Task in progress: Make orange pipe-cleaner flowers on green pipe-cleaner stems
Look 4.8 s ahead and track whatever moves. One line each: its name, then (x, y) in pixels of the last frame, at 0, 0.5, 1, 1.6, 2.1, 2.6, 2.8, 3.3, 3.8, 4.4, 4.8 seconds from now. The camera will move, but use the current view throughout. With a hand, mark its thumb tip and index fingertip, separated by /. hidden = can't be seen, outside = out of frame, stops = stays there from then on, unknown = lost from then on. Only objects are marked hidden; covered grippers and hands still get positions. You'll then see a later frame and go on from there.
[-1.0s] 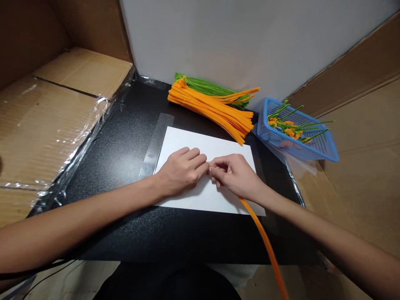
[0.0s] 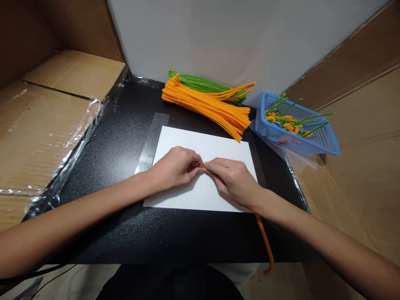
orange pipe cleaner: (258, 219) (250, 216) (239, 214) (257, 214) (265, 218) (255, 216) (258, 216) (254, 220) (234, 207) (249, 204) (206, 159)
thin wooden stick: (202, 166) (206, 160) (206, 158) (207, 160) (206, 159) (204, 158) (206, 161) (206, 157) (208, 142) (218, 176) (210, 159)
left hand: (202, 168)/(200, 171) (190, 171)/(197, 167) (193, 170)/(199, 168) (196, 170)/(199, 170) (193, 169)/(197, 169) (192, 167)/(197, 171) (198, 167)/(204, 163) (187, 157)/(193, 157) (191, 144)/(193, 143) (197, 164)/(198, 171) (182, 160)/(194, 163)
right hand: (209, 170)/(204, 173) (207, 167)/(208, 178) (205, 169)/(207, 177) (211, 168)/(207, 172) (208, 169)/(205, 172) (208, 170)/(210, 176) (209, 169)/(206, 171) (212, 166)/(203, 163) (207, 153)/(201, 149) (210, 164)/(208, 169) (216, 156)/(210, 160)

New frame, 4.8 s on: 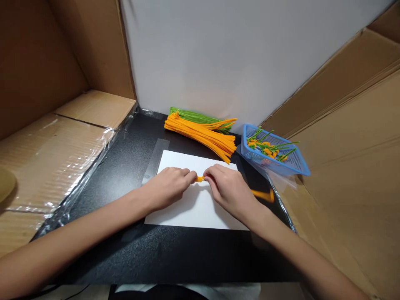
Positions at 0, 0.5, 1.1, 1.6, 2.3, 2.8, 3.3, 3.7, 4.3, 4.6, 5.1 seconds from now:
orange pipe cleaner: (201, 179) (198, 167) (201, 167) (203, 169) (202, 174) (200, 178) (200, 177) (201, 178) (202, 178) (202, 184) (206, 173)
thin wooden stick: (204, 179) (206, 167) (210, 165) (208, 167) (206, 169) (203, 169) (204, 172) (206, 172) (209, 171) (212, 177) (218, 169)
left hand: (180, 180)/(190, 182) (186, 169)/(191, 170) (191, 169)/(195, 169) (190, 174)/(201, 161) (190, 178)/(203, 173) (186, 180)/(200, 173) (193, 180)/(199, 179) (197, 179)/(199, 183) (203, 179)/(201, 172) (204, 182)/(204, 179) (194, 180)/(195, 176)
right hand: (209, 176)/(204, 180) (204, 171)/(203, 171) (203, 172)/(203, 171) (205, 170)/(202, 175) (203, 174)/(200, 176) (200, 173)/(198, 174) (199, 175)/(199, 175) (201, 174)/(200, 177) (204, 176)/(201, 172) (206, 179)/(204, 178) (212, 169)/(212, 169)

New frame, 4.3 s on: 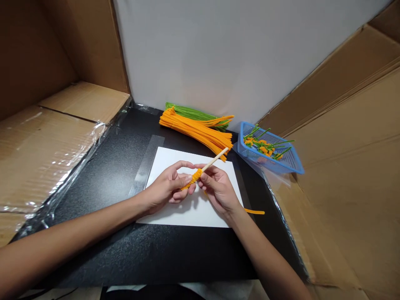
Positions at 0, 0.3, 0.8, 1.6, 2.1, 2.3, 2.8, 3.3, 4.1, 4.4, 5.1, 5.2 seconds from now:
thin wooden stick: (204, 169) (207, 174) (213, 167) (212, 174) (209, 171) (212, 178) (214, 174) (215, 176) (213, 175) (213, 172) (214, 175) (215, 177)
left hand: (198, 177)/(196, 170) (198, 180)/(199, 177) (189, 177)/(190, 174) (184, 172)/(195, 163) (191, 174)/(196, 172) (196, 175)/(196, 185) (200, 185)/(201, 178) (197, 186)/(197, 184) (200, 181)/(197, 184) (193, 182)/(195, 178) (193, 180)/(196, 182) (195, 183)/(196, 188)
right hand: (198, 174)/(196, 169) (200, 177)/(199, 175) (208, 166)/(207, 167) (201, 174)/(205, 177) (198, 178)/(200, 173) (198, 183)/(202, 168) (202, 176)/(204, 174) (202, 178)/(203, 178) (201, 179)/(205, 179) (202, 174)/(206, 176) (200, 181)/(205, 172) (199, 185)/(204, 174)

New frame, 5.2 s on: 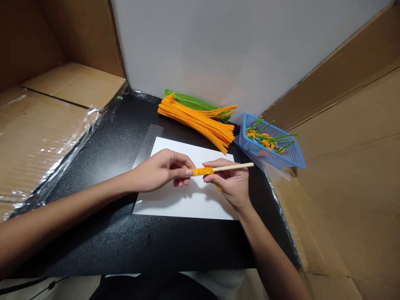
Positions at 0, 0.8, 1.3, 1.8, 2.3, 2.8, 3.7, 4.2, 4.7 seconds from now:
orange pipe cleaner: (202, 172) (200, 171) (198, 165) (199, 171) (200, 168) (195, 180) (200, 166) (203, 161) (186, 197)
thin wooden stick: (216, 169) (215, 169) (215, 163) (213, 170) (214, 167) (208, 175) (211, 164) (215, 156) (195, 202)
left hand: (194, 174)/(195, 180) (192, 175)/(188, 180) (194, 178)/(193, 168) (191, 174)/(189, 181) (189, 171)/(190, 171) (192, 185)/(189, 197) (190, 169)/(188, 175) (192, 171)/(191, 176) (173, 187)/(172, 195)
right hand: (199, 177)/(204, 165) (198, 177)/(204, 164) (201, 167)/(206, 167) (199, 177)/(201, 163) (199, 170)/(204, 165) (199, 182)/(200, 170) (201, 169)/(201, 157) (220, 160)/(206, 161) (200, 191)/(203, 189)

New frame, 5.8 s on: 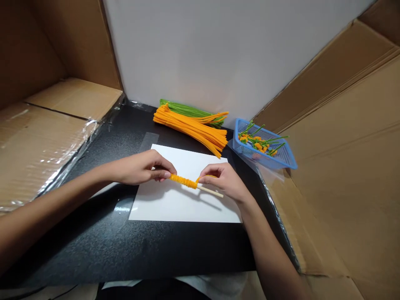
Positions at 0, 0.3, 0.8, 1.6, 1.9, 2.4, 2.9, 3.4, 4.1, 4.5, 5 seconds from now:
orange pipe cleaner: (185, 182) (184, 167) (186, 171) (187, 157) (188, 174) (187, 169) (186, 157) (188, 154) (188, 158) stops
thin wooden stick: (194, 185) (192, 169) (195, 174) (196, 158) (197, 174) (193, 170) (191, 158) (195, 155) (195, 157) stops
left hand: (172, 178)/(173, 184) (159, 167)/(168, 169) (172, 164)/(174, 168) (172, 158)/(171, 164) (173, 172)/(172, 180) (160, 167)/(169, 167) (167, 157)/(170, 159) (175, 154)/(174, 154) (174, 159)/(173, 163) (168, 159)/(174, 159) (170, 163)/(175, 164)
right hand: (197, 181)/(200, 182) (195, 172)/(196, 175) (197, 171)/(199, 173) (199, 166)/(196, 167) (201, 175)/(201, 177) (199, 172)/(196, 174) (196, 168)/(194, 167) (201, 166)/(201, 153) (201, 164)/(198, 161) (206, 165)/(198, 163) (205, 164)/(200, 160)

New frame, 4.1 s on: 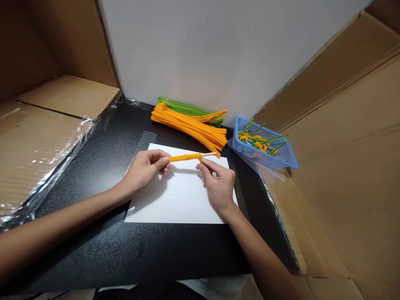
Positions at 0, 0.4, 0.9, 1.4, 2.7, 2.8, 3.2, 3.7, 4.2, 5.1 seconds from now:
orange pipe cleaner: (186, 157) (187, 160) (186, 159) (188, 161) (183, 161) (184, 160) (188, 162) (182, 174) (187, 161) (187, 169)
thin wooden stick: (193, 157) (193, 161) (193, 158) (194, 159) (190, 161) (190, 161) (196, 162) (189, 177) (194, 162) (196, 167)
left hand: (172, 159)/(171, 162) (165, 159)/(172, 159) (168, 163)/(173, 163) (176, 168)/(173, 177) (161, 164)/(168, 162) (163, 162)/(170, 162) (174, 162)/(168, 173) (162, 166)/(172, 171) (164, 160)/(171, 160) (172, 172)/(171, 176)
right hand: (200, 164)/(196, 161) (204, 165)/(196, 163) (203, 164)/(199, 160) (202, 162)/(200, 160) (197, 166)/(197, 165) (198, 165)/(198, 163) (203, 167)/(203, 166) (192, 174)/(197, 178) (207, 162)/(204, 163) (211, 168)/(203, 162)

